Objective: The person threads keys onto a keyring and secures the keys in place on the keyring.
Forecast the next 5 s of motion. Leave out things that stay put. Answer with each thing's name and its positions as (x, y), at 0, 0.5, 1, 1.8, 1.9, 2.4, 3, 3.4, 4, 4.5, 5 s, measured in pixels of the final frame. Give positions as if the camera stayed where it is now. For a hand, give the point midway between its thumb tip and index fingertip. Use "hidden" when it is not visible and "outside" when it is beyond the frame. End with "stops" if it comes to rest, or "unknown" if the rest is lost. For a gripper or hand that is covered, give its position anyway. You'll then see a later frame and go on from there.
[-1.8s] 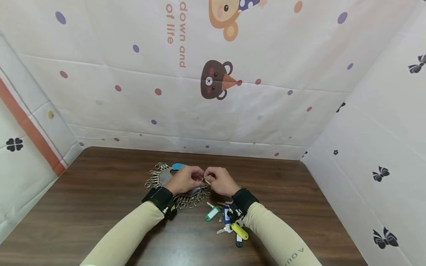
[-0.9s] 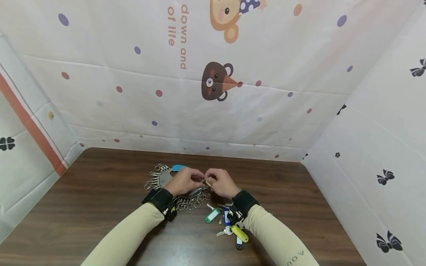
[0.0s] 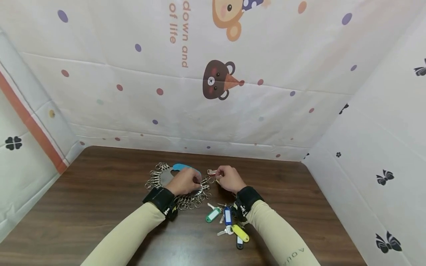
key with red tag: hidden hidden hidden (235, 197) (236, 199) (233, 192) (231, 194) (228, 193) (214, 192) stops
left hand: (203, 187) (201, 189) (206, 189) (205, 188) (207, 187) (207, 184) (212, 195) (208, 185) stops
right hand: (218, 179) (221, 181) (222, 175) (238, 199) (240, 200) (234, 185) (224, 188) (222, 186) (208, 186) stops

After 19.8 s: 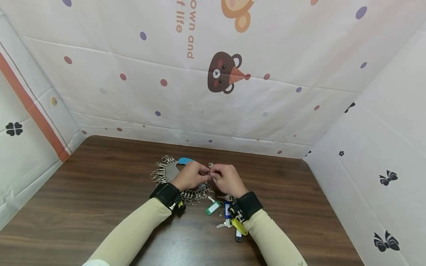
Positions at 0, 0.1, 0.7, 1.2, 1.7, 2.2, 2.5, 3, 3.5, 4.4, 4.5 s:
key with red tag: (215, 181) (215, 181) (215, 182) (221, 184) (225, 185) (225, 185) (225, 185) (225, 185) (225, 185) hidden hidden
key with blue tag: hidden hidden hidden hidden hidden (244, 201) (244, 204) (243, 205) (242, 204) (222, 196) (224, 198)
left hand: (213, 176) (213, 176) (212, 178) (211, 178) (205, 182) (209, 183) (211, 181) (213, 196) (215, 193) (213, 183) (213, 182)
right hand: (211, 177) (211, 176) (211, 176) (218, 176) (225, 171) (228, 194) (229, 198) (233, 199) (234, 199) (216, 185) (216, 188)

